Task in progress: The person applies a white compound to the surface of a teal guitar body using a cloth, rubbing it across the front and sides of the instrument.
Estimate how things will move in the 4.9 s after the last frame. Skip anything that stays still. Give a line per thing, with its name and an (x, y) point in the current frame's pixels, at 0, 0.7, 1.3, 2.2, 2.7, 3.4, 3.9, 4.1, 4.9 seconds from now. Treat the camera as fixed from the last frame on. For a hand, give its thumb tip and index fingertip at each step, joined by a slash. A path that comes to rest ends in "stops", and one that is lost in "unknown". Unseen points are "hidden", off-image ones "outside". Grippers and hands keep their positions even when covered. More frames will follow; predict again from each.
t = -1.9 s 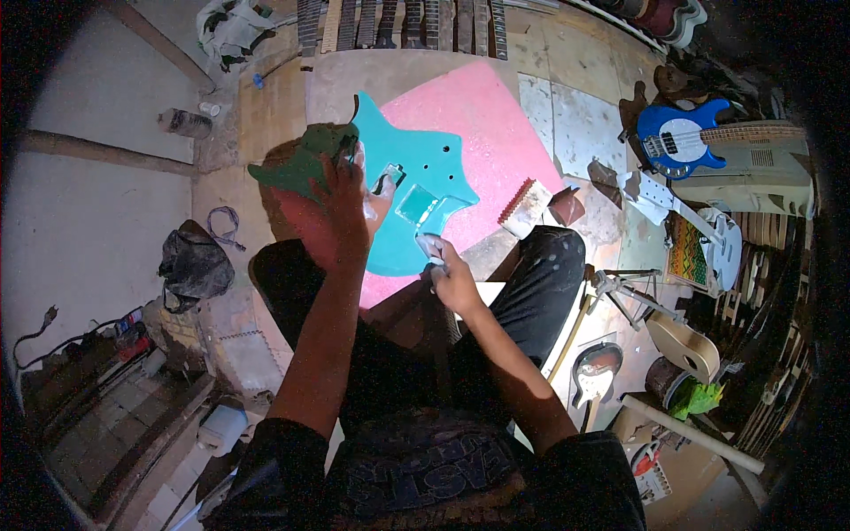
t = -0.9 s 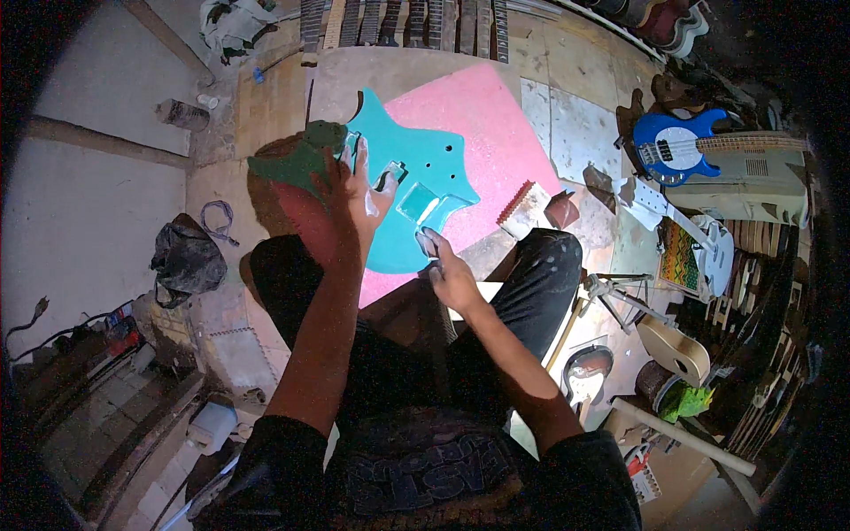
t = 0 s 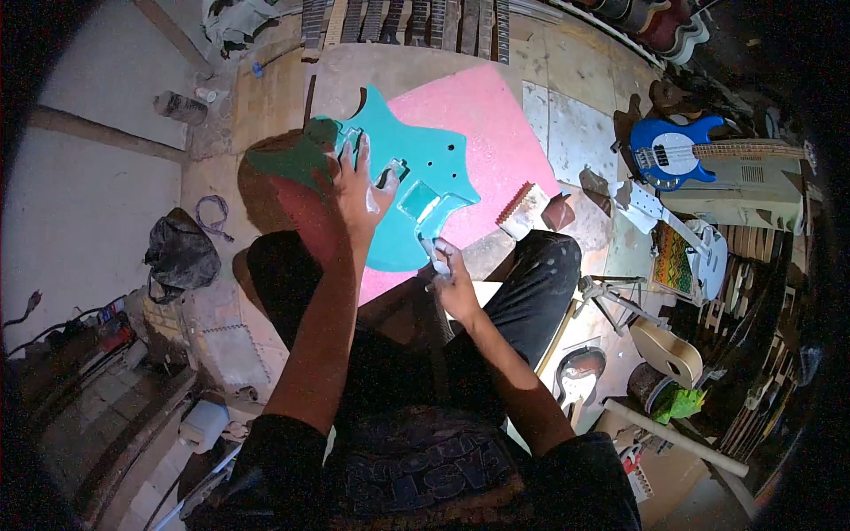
small white folded cloth: (437, 258) (434, 260) (429, 250) (469, 238) (447, 251) (424, 257) (422, 245) (422, 253) (424, 257)
left hand: (389, 173)/(362, 135) (388, 171)/(363, 136) (386, 171)/(361, 138) (415, 253)/(417, 235) (412, 259)/(408, 214) (406, 262)/(410, 213) stops
right hand: (439, 282)/(439, 243) (438, 279)/(436, 249) (436, 273)/(432, 246) (468, 254)/(470, 234) (450, 268)/(446, 241) (434, 276)/(425, 247) stops

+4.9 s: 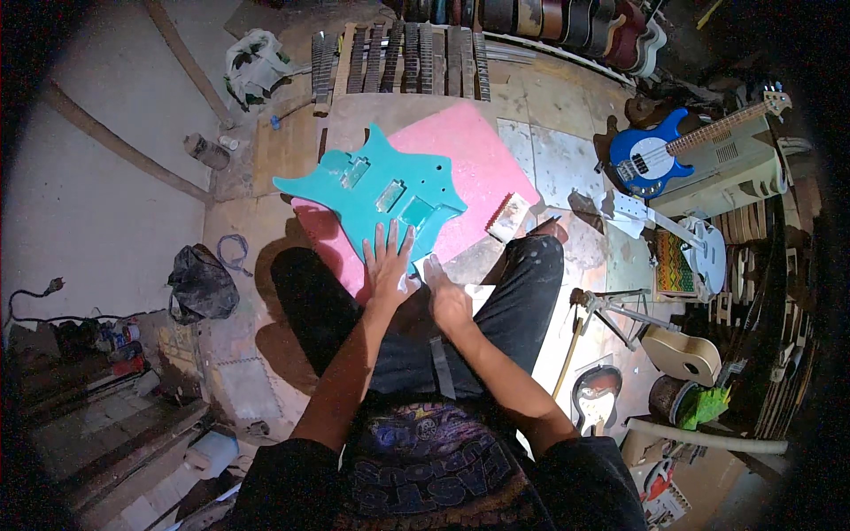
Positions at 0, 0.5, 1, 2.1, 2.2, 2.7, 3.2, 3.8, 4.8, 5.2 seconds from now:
small white folded cloth: (425, 268) (422, 258) (451, 258) (427, 269) (424, 258) (439, 278) (433, 268) (452, 266) (458, 262) (445, 261)
left hand: (410, 277)/(410, 227) (413, 276)/(412, 226) (427, 301)/(434, 263) (412, 285)/(410, 241) (413, 285)/(411, 240) (420, 293)/(418, 242) (425, 265)/(417, 251) (414, 263)/(406, 256) (424, 277)/(402, 231) (422, 283)/(401, 231)
right hand: (436, 285)/(428, 257) (436, 284)/(427, 257) (456, 281)/(453, 250) (433, 288)/(428, 258) (432, 285)/(427, 255) (447, 291)/(443, 260) (443, 281)/(436, 267) (466, 256)/(467, 257) (454, 261)/(453, 265) (438, 258)/(443, 256)

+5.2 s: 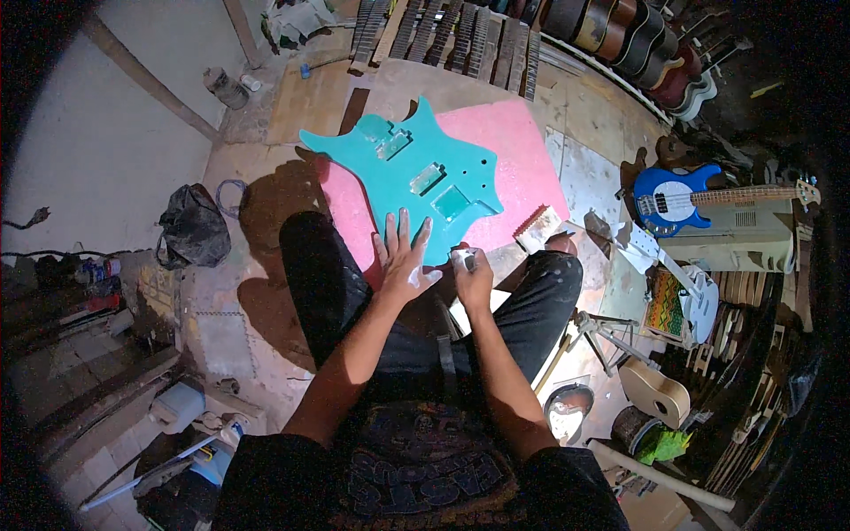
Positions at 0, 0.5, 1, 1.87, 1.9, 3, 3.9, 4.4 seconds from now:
small white folded cloth: (462, 258) (456, 253) (454, 249) (488, 255) (488, 255) (460, 238) stops
right hand: (456, 253)/(460, 252) (452, 252)/(456, 248) (450, 250)/(455, 249) (478, 244)/(479, 249) (480, 244)/(481, 249) (448, 246)/(459, 240) (447, 248)/(456, 244) (445, 249)/(453, 244)

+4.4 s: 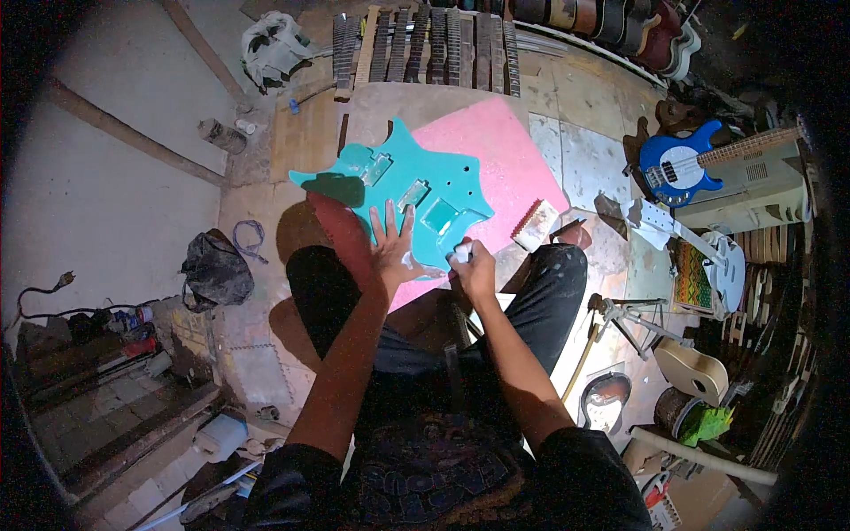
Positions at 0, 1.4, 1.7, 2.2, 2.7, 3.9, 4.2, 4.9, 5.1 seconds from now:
small white folded cloth: (462, 252) (483, 229) (485, 223) (463, 238) (460, 246) (473, 229) (470, 228) (470, 232) (475, 225)
right hand: (451, 260)/(458, 254) (461, 228)/(476, 232) (462, 224)/(479, 231) (452, 242)/(463, 241) (449, 252)/(461, 248) (457, 235)/(468, 235) (453, 237)/(461, 235) (455, 235)/(464, 234) (462, 234)/(468, 231)

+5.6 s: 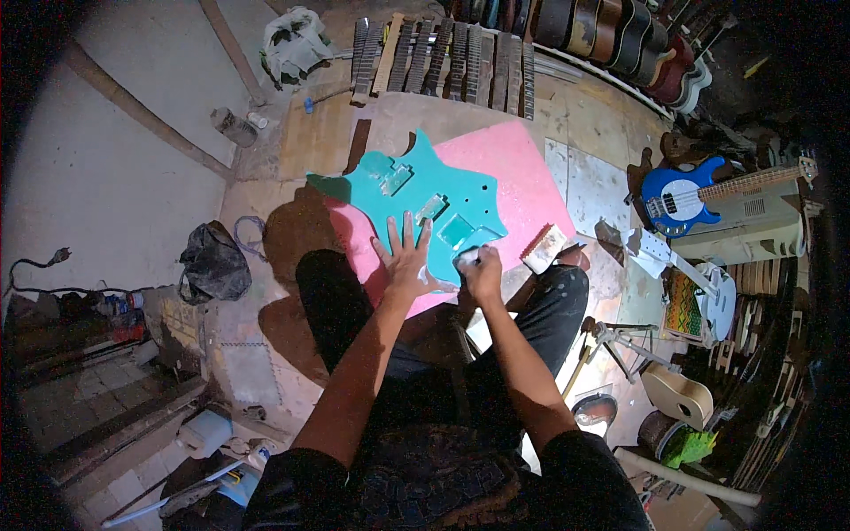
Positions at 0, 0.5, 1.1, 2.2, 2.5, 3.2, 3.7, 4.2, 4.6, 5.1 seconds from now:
small white folded cloth: (469, 258) (481, 252) (482, 250) (486, 249) (491, 239) (488, 241) (471, 266) (475, 254) (490, 242) (470, 292)
right hand: (461, 262)/(470, 259) (465, 260)/(476, 261) (469, 252)/(481, 253) (469, 249)/(481, 254) (472, 244)/(485, 247) (473, 249)/(484, 250) (465, 264)/(472, 262) (466, 264)/(473, 258) (482, 243)/(491, 238) (467, 297)/(457, 259)

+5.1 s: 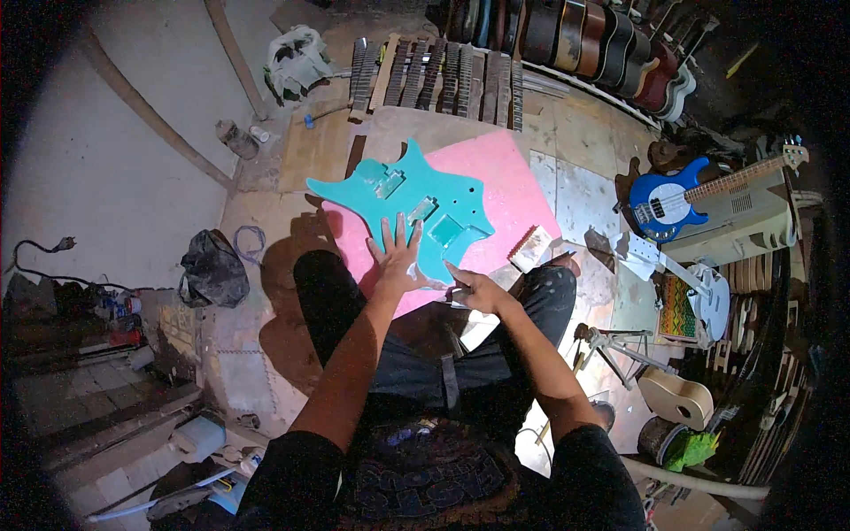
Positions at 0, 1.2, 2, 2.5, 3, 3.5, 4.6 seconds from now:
teal guitar body: (414, 208) (406, 215) (409, 208) (410, 204) (424, 202) (428, 213) (431, 214)
small white folded cloth: (458, 293) (476, 272) (487, 265) (521, 265) (503, 279) (506, 248) (500, 231)
left hand: (439, 291)/(417, 222) (385, 232)/(370, 236) (396, 237)/(378, 230) (450, 210)/(452, 152) (465, 211)/(455, 165) (479, 219)/(470, 174) (490, 213)/(478, 175)
right hand: (456, 298)/(445, 262) (474, 252)/(476, 236) (474, 245)/(479, 219) (530, 236)/(526, 231) (504, 259)/(496, 261) (498, 256)/(507, 238) (500, 248)/(499, 230)

